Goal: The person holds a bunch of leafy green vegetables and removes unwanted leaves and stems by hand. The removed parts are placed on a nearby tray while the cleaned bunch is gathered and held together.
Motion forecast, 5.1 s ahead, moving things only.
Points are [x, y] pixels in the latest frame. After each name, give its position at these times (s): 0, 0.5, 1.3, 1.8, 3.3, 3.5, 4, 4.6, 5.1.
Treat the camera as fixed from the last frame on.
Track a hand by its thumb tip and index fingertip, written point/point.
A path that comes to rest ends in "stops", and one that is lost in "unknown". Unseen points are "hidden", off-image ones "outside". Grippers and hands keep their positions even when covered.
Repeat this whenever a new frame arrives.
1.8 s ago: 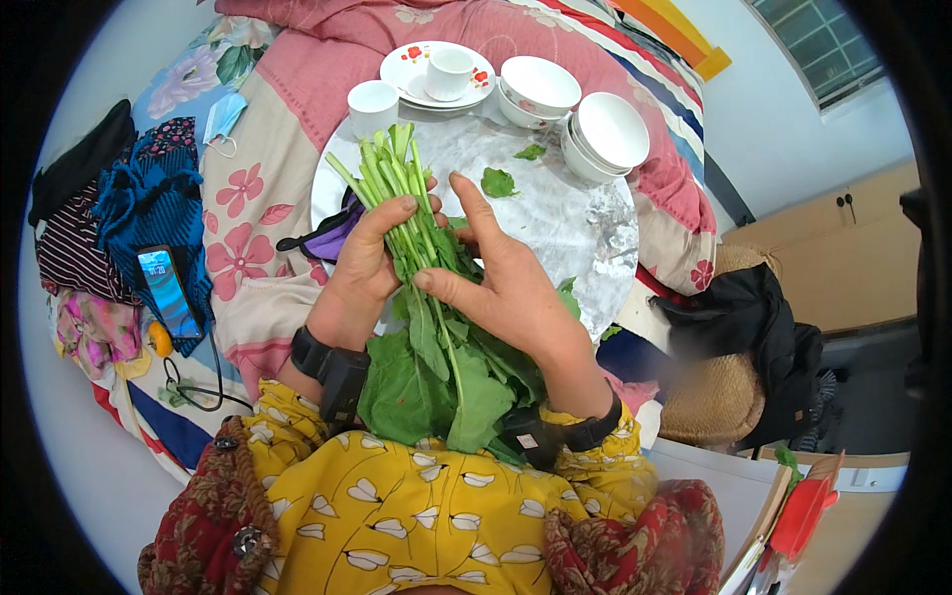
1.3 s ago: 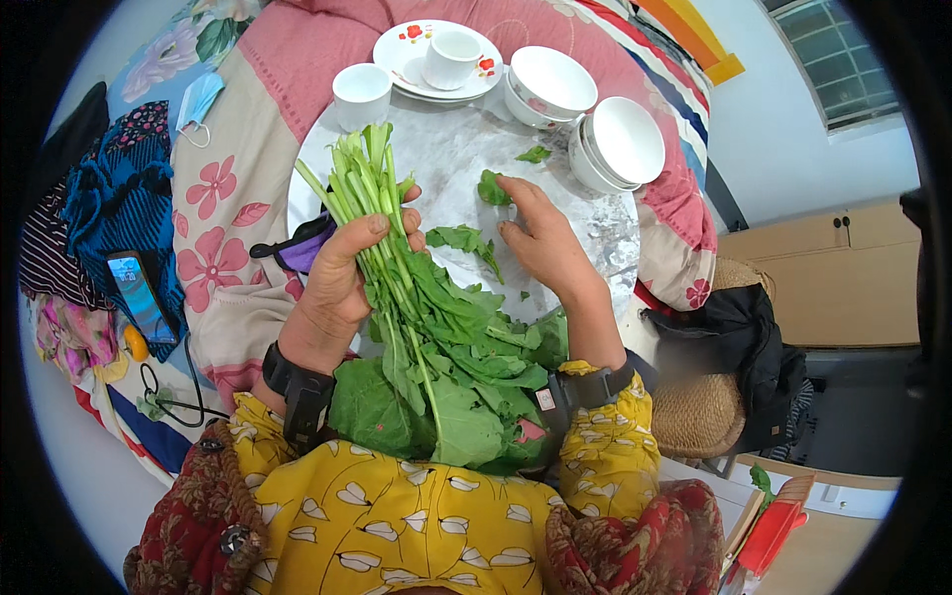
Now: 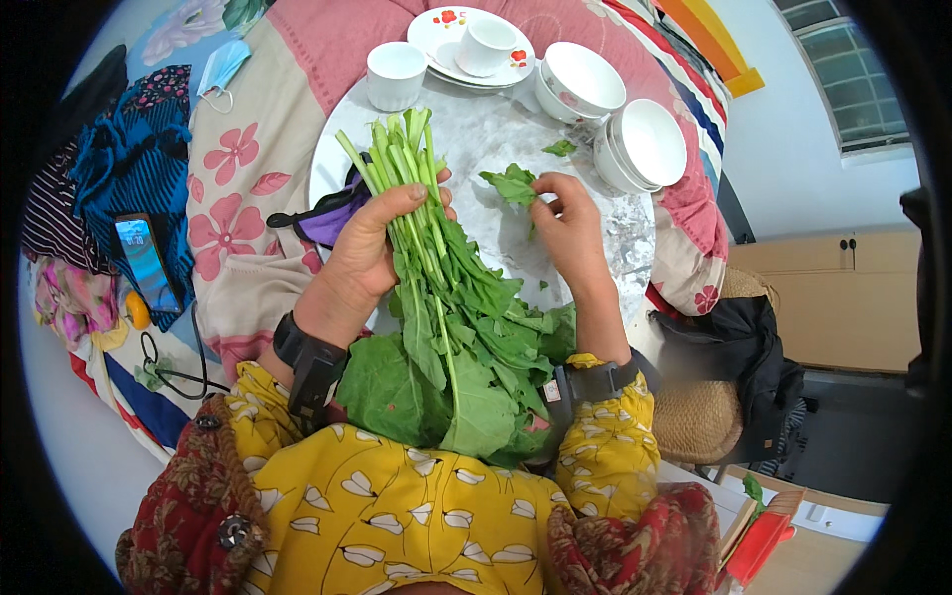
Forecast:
bunch of leafy green vegetables: [446, 297] [463, 288] [595, 284] [627, 268] [549, 298] [554, 298] [551, 269] [631, 182] [554, 206]
small rounded green leaf: [513, 183] [483, 193] hidden hidden hidden hidden hidden hidden hidden
left hand: [416, 191]/[446, 174] [446, 170]/[467, 154] [510, 226]/[523, 150] [444, 183]/[503, 158] [504, 269]/[522, 215] [480, 286]/[536, 222] [487, 261]/[503, 230] [553, 259]/[566, 212] [513, 281]/[527, 225]
right hand: [535, 205]/[535, 190] [477, 265]/[493, 194] [581, 269]/[625, 181] [601, 270]/[634, 186] [494, 285]/[485, 253] [503, 283]/[503, 246] [512, 359]/[515, 317] [549, 243]/[582, 195] [522, 271]/[543, 231]

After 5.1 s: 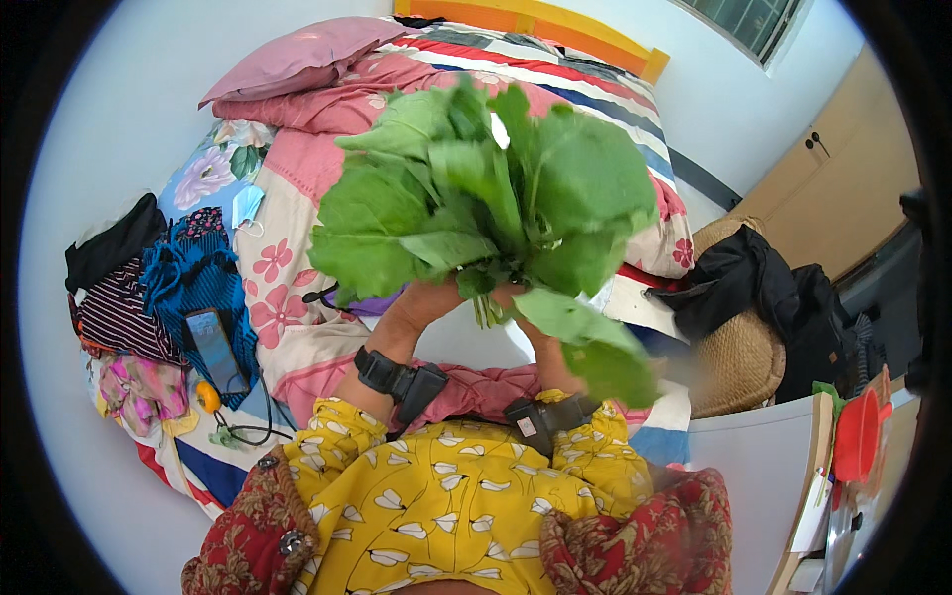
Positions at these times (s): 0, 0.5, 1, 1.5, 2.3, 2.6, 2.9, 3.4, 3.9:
bunch of leafy green vegetables: [494, 223] [506, 262] [510, 260] [511, 232] [502, 246] [501, 231] [502, 240] stops
left hand: [492, 288]/[487, 247] [453, 315]/[453, 286] [452, 313]/[453, 288] [461, 301]/[461, 273] [496, 288]/[493, 252] [484, 286]/[483, 254] [492, 293]/[481, 258] [481, 285]/[484, 256] [474, 283]/[481, 254]
right hand: [487, 270]/[493, 242] [516, 293]/[520, 268] [522, 292]/[524, 268] [523, 264]/[515, 242] [508, 273]/[510, 254] stops

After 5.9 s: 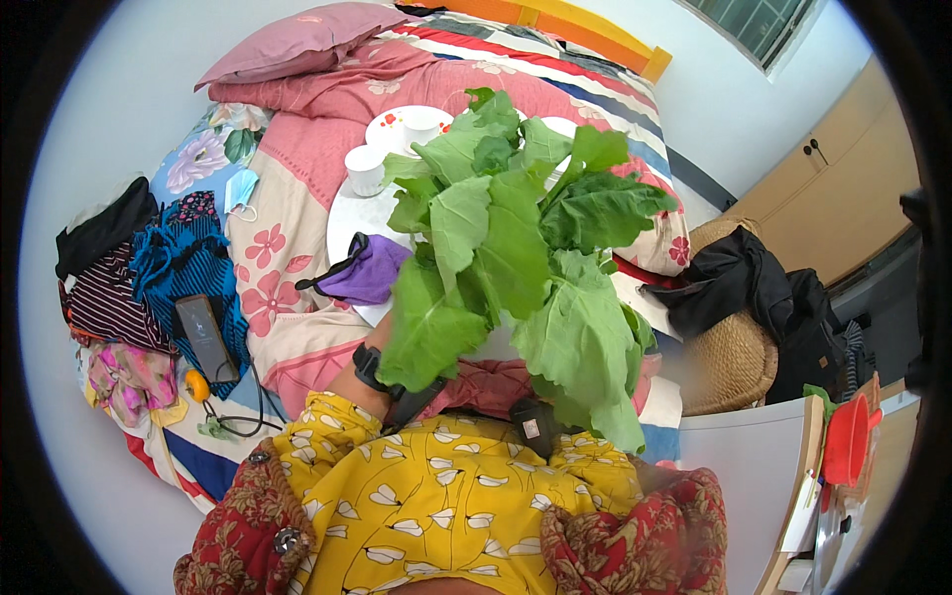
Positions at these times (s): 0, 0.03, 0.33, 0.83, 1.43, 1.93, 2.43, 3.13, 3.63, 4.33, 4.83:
left hand: [460, 300]/[447, 263] [460, 299]/[447, 263] [451, 300]/[438, 263] [471, 284]/[464, 248] [491, 299]/[492, 273] [479, 295]/[476, 268] [468, 292]/[461, 268] [468, 292]/[460, 273] [486, 290]/[481, 256] [445, 260]/[474, 249] [476, 277]/[494, 260]

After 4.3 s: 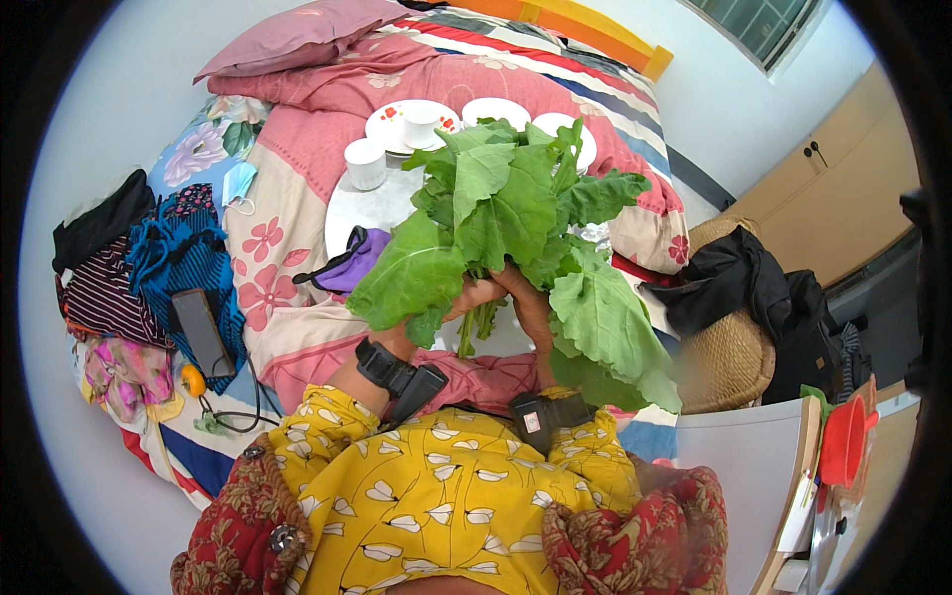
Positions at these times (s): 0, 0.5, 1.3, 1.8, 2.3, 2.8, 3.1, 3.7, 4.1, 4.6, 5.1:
left hand: [444, 255]/[473, 244] [475, 273]/[494, 256] [494, 288]/[490, 258] [503, 281]/[497, 254] [505, 288]/[501, 253] [506, 286]/[504, 253] [504, 281]/[502, 252] [510, 299]/[507, 251] [496, 288]/[494, 259] [494, 306]/[491, 260] [504, 299]/[503, 276]

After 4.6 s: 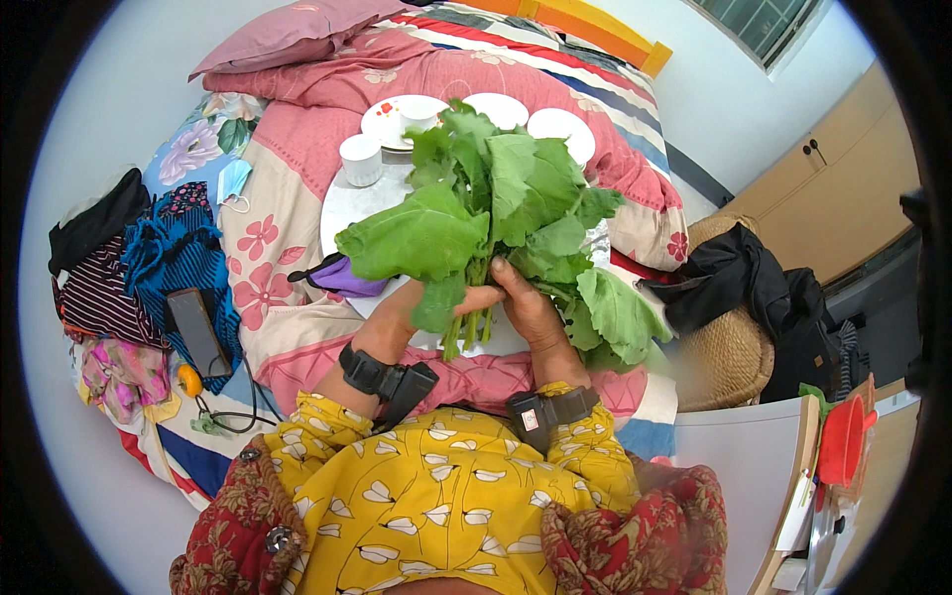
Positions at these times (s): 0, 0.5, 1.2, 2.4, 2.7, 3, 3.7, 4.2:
bunch of leafy green vegetables: [498, 235] [506, 239] [489, 235] [506, 249] [512, 253] [505, 253] [510, 266] [511, 266]
left hand: [491, 304]/[487, 257] [501, 297]/[500, 273] [490, 273]/[488, 246] [475, 280]/[475, 257] [490, 285]/[491, 259] [483, 291]/[480, 265] [488, 304]/[495, 272] [488, 294]/[499, 255]
right hand: [500, 260]/[488, 243] [506, 252]/[487, 243] [485, 260]/[472, 263] [446, 337]/[445, 337] [455, 338]/[449, 337] [463, 321]/[455, 317] [468, 321]/[461, 257] [460, 317]/[429, 247]

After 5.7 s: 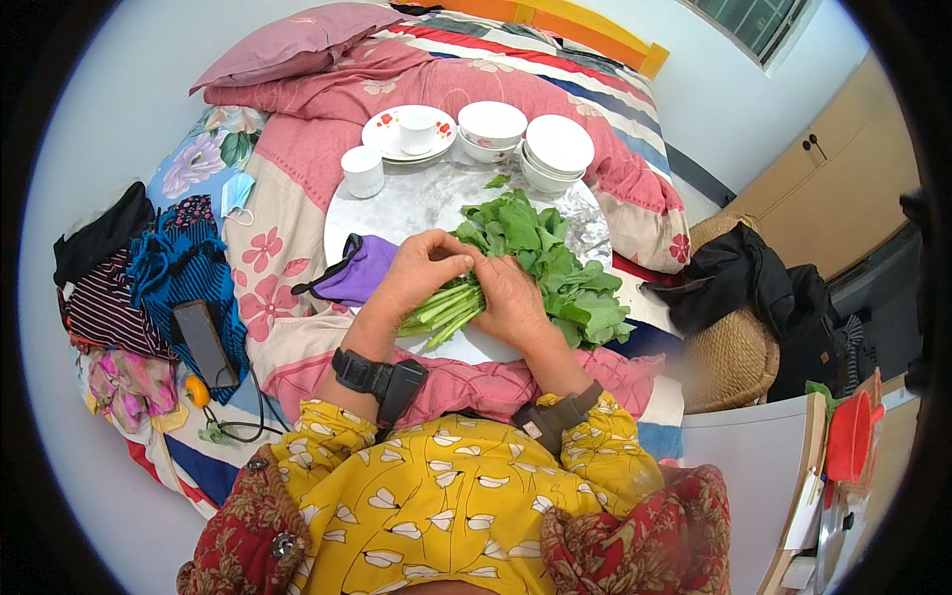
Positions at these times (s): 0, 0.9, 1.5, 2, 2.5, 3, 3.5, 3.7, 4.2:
bunch of leafy green vegetables: [518, 272] [532, 262] [528, 265] [525, 267] [538, 266] [546, 264] [548, 265] [550, 265] [538, 268]
single leafy green stalk: hidden hidden hidden hidden [449, 278] [462, 291] [461, 287] [463, 284] [473, 262]
left hand: [466, 260]/[465, 253] [434, 232]/[432, 229] [484, 275]/[485, 248] [473, 289]/[482, 266] [469, 291]/[469, 282] [458, 297]/[450, 286] [458, 290]/[452, 279] [457, 286]/[452, 276] [475, 268]/[468, 263]
right hand: [467, 305]/[466, 255] [490, 275]/[506, 241] [490, 282]/[502, 249] [487, 283]/[499, 251] [498, 273]/[530, 246] [524, 262]/[543, 246] [519, 259]/[540, 245] [526, 259]/[544, 245] [505, 273]/[532, 247]

